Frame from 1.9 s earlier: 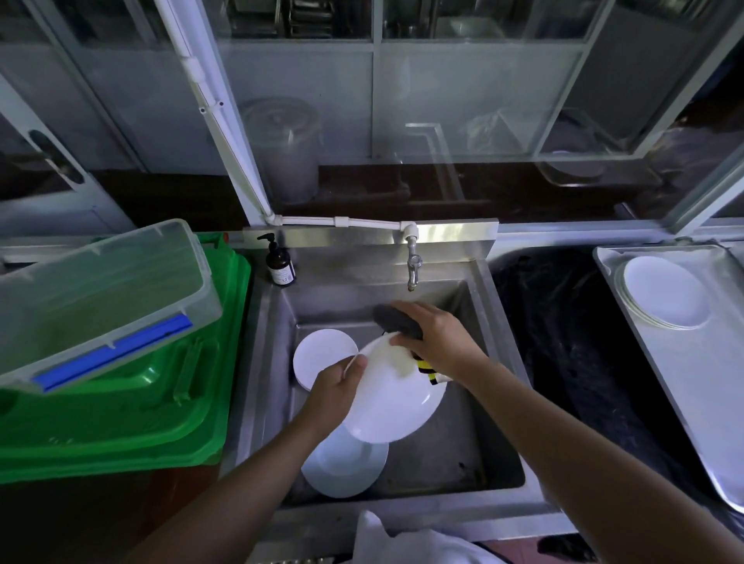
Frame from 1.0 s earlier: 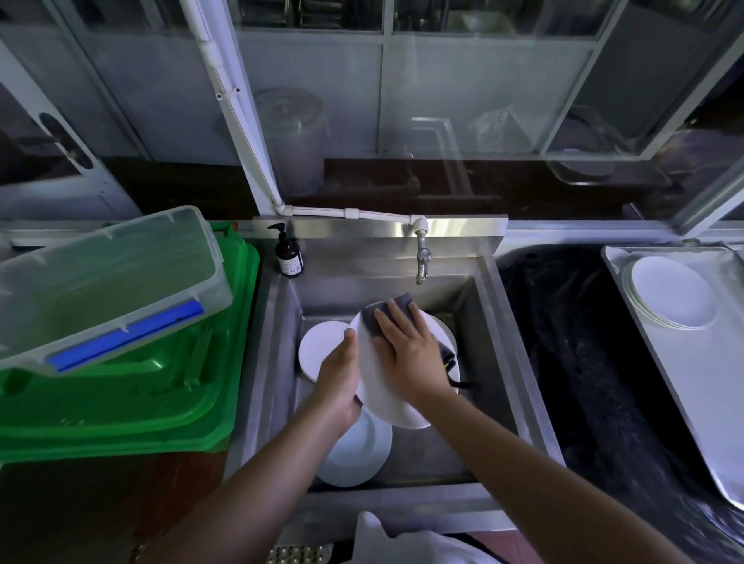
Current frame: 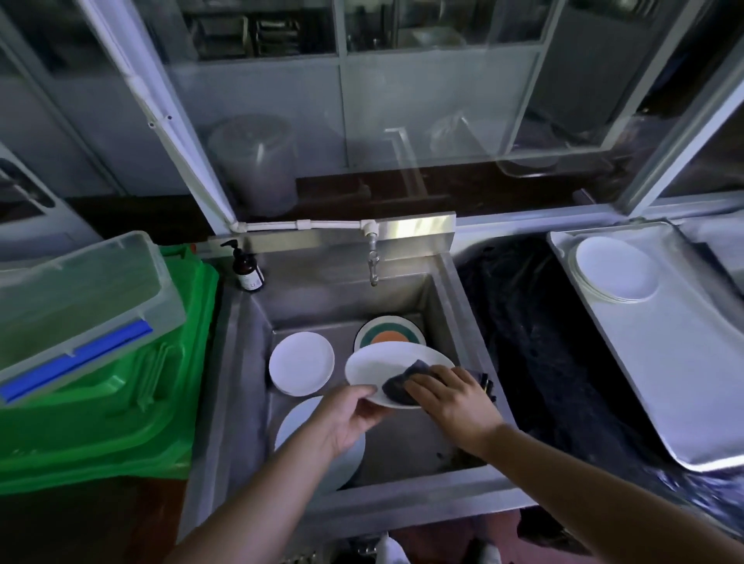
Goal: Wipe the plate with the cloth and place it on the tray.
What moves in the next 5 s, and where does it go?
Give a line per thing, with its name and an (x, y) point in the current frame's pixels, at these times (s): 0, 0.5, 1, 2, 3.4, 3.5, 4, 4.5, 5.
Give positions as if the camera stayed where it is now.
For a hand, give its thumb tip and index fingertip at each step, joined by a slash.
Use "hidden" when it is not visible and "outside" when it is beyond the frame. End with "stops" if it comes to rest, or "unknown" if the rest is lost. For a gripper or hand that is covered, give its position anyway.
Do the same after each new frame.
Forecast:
white plate: (398, 373) (500, 366) (526, 348) (613, 282) (617, 268) stops
dark gray cloth with yellow-black tag: (409, 384) (537, 384) (603, 372) (707, 315) (683, 318) (666, 324) (489, 392) (404, 406) (372, 367)
left hand: (378, 396)/(376, 385) (490, 384)/(470, 366) (517, 356)/(496, 335) (625, 288)/(602, 271) (613, 302)/(616, 314) (598, 310)/(596, 331) (432, 411)/(419, 419) (350, 440)/(347, 443) (309, 396)/(308, 407)
right hand: (431, 419)/(410, 387) (572, 419)/(541, 390) (621, 401)/(604, 371) (729, 340)/(712, 317) (709, 346)/(688, 322) (691, 351)/(667, 326) (514, 399)/(483, 376) (427, 406)/(408, 397) (390, 365)/(374, 359)

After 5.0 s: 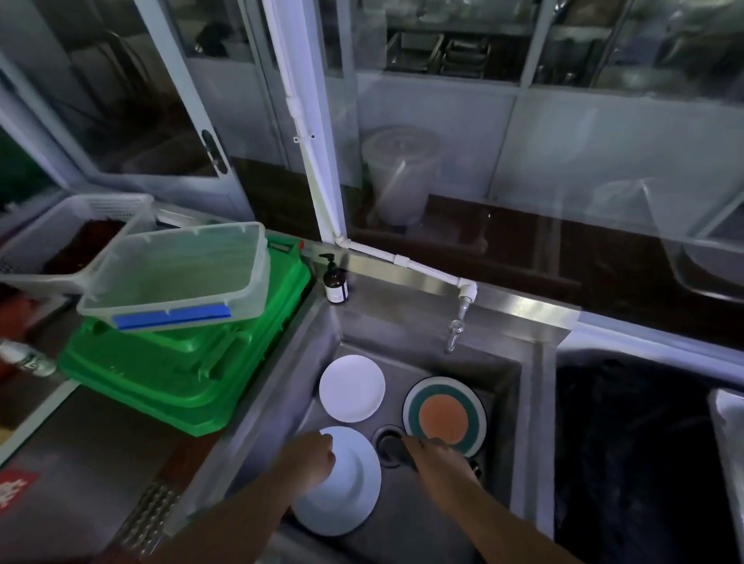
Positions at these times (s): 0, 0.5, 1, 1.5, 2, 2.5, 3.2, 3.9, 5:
white plate: (351, 387) (351, 387) (351, 387) (354, 385) (370, 391) (380, 456) (407, 420) (396, 418) (406, 433)
dark gray cloth with yellow-black tag: (401, 450) (381, 423) (380, 443) (396, 449) (406, 475) (439, 494) (440, 449) (428, 414) (414, 385)
left hand: (327, 446)/(323, 455) (324, 399)/(324, 403) (335, 396)/(334, 395) (341, 390)/(337, 386) (354, 390)/(360, 378) (362, 436)/(365, 425) (374, 421)/(389, 399) (361, 380)/(379, 385) (363, 395)/(389, 394)
right hand: (421, 461)/(408, 441) (387, 433)/(387, 412) (383, 449)/(388, 441) (399, 455)/(402, 444) (406, 483)/(413, 473) (435, 507)/(442, 484) (436, 459)/(449, 434) (415, 428)/(432, 397) (401, 409)/(407, 369)

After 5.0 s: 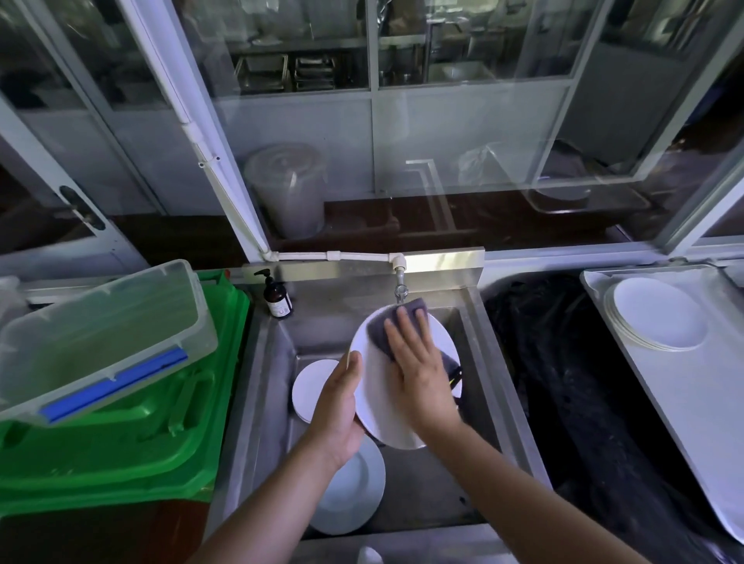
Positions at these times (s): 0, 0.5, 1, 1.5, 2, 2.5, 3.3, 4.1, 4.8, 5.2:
white plate: (403, 376) (403, 367) (397, 363) (411, 384) (402, 366) (397, 358) (391, 344) (413, 385) (402, 379) (401, 381)
dark gray cloth with yellow-black tag: (399, 329) (388, 351) (383, 356) (406, 312) (386, 347) (440, 330) (405, 360) (396, 357) (384, 385) (397, 386)
left hand: (365, 349)/(381, 346) (365, 346)/(386, 343) (348, 346)/(377, 344) (369, 350)/(388, 349) (358, 344)/(381, 340) (358, 336)/(385, 336) (353, 325)/(369, 326) (369, 348)/(396, 355) (360, 342)/(383, 358) (355, 345)/(385, 358)
right hand: (395, 353)/(389, 320) (383, 379)/(376, 346) (380, 391)/(370, 353) (399, 319)/(401, 292) (379, 375)/(364, 342) (428, 341)/(429, 305) (398, 382)/(395, 352) (389, 378)/(378, 352) (387, 409)/(372, 383) (397, 417)/(384, 386)

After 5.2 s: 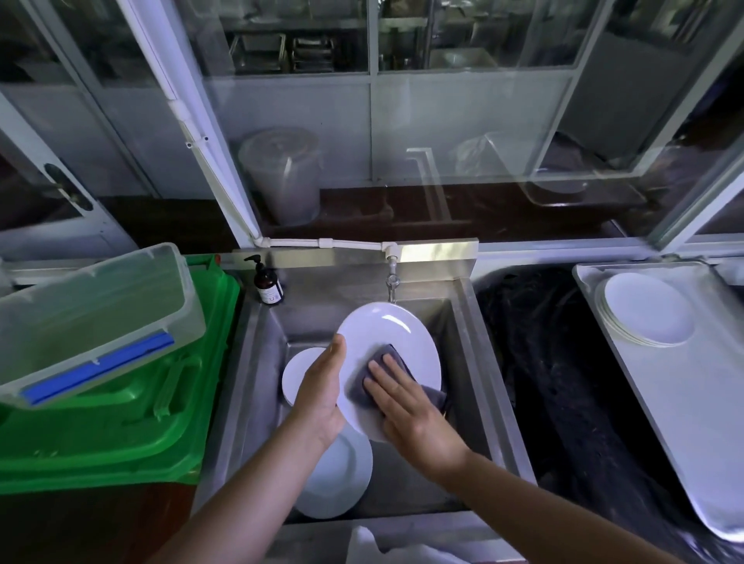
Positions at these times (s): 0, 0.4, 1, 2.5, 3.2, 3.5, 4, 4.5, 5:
white plate: (387, 371) (386, 362) (371, 372) (354, 338) (345, 330) (347, 350) (367, 362) (375, 388) (374, 366)
dark gray cloth with yellow-black tag: (382, 376) (392, 367) (381, 385) (364, 370) (353, 357) (372, 361) (390, 362) (416, 314) (355, 354)
left hand: (342, 334)/(372, 347) (340, 332)/(364, 339) (326, 335)/(348, 346) (306, 322)/(323, 317) (291, 307)/(316, 311) (304, 335)/(321, 343) (368, 414)/(369, 361) (366, 362)/(377, 363) (317, 328)/(373, 344)
right hand: (382, 406)/(369, 375) (390, 393)/(382, 362) (378, 416)/(364, 378) (368, 400)/(356, 368) (338, 419)/(343, 360) (385, 377)/(372, 360) (399, 366)/(392, 357) (416, 327)/(410, 297) (343, 379)/(330, 352)

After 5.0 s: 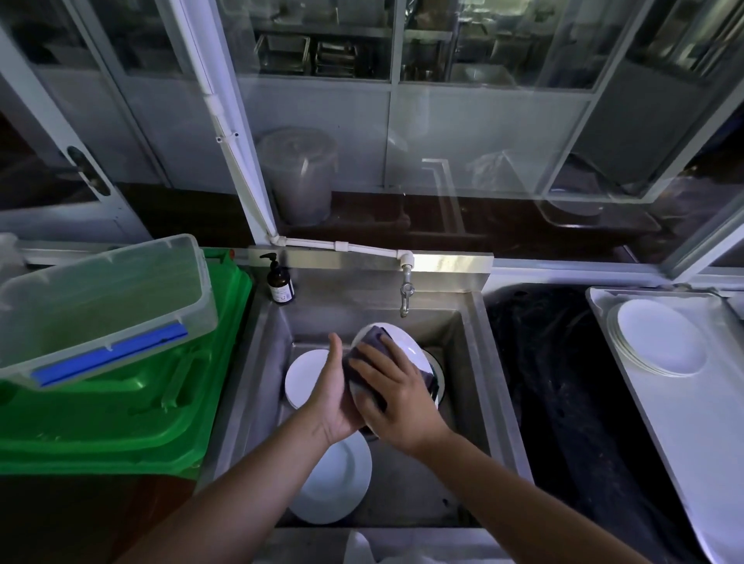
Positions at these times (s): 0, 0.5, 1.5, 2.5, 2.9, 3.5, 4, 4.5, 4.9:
white plate: (391, 374) (376, 363) (401, 395) (403, 386) (386, 363) (391, 375) (382, 377) (385, 362) (402, 384)
dark gray cloth with yellow-black tag: (374, 361) (410, 356) (373, 334) (388, 335) (363, 376) (424, 332) (428, 323) (381, 344) (386, 331)
left hand: (337, 332)/(390, 352) (343, 339)/(377, 346) (377, 362)/(394, 362) (359, 341)/(395, 350) (334, 334)/(380, 345) (353, 346)/(385, 353) (333, 354)/(372, 356) (348, 342)/(379, 344) (370, 351)/(393, 352)
right hand: (361, 385)/(350, 357) (406, 369)/(408, 339) (363, 341)/(367, 317) (377, 342)/(383, 317) (354, 408)/(350, 374) (422, 327)/(425, 313) (427, 318)/(421, 313) (371, 361)/(372, 334) (376, 342)/(375, 318)

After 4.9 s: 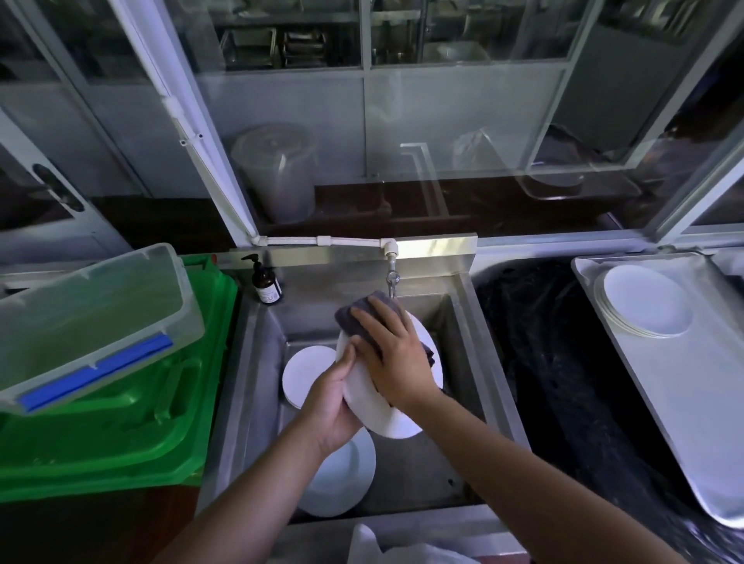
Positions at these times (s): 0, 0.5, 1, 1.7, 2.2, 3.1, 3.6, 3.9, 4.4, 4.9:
white plate: (389, 373) (355, 350) (373, 377) (389, 394) (372, 382) (476, 428) (622, 430) (618, 404) (640, 339) (667, 306)
dark gray cloth with yellow-black tag: (369, 322) (378, 359) (383, 359) (400, 341) (377, 374) (474, 430) (621, 443) (643, 429) (724, 395) outside
left hand: (354, 344)/(379, 342) (316, 330)/(354, 335) (358, 364)/(355, 381) (342, 354)/(353, 384) (322, 356)/(340, 369) (427, 398)/(438, 416) (595, 455)/(580, 443) (590, 425)/(569, 407) (620, 358)/(608, 344) (654, 326)/(643, 317)
right hand: (359, 334)/(356, 311) (349, 400)/(369, 348) (395, 377)/(379, 352) (394, 359)/(396, 323) (378, 399)/(370, 376) (496, 500)/(469, 440) (661, 490)/(631, 457) (701, 503)/(650, 443) outside/(724, 407) outside

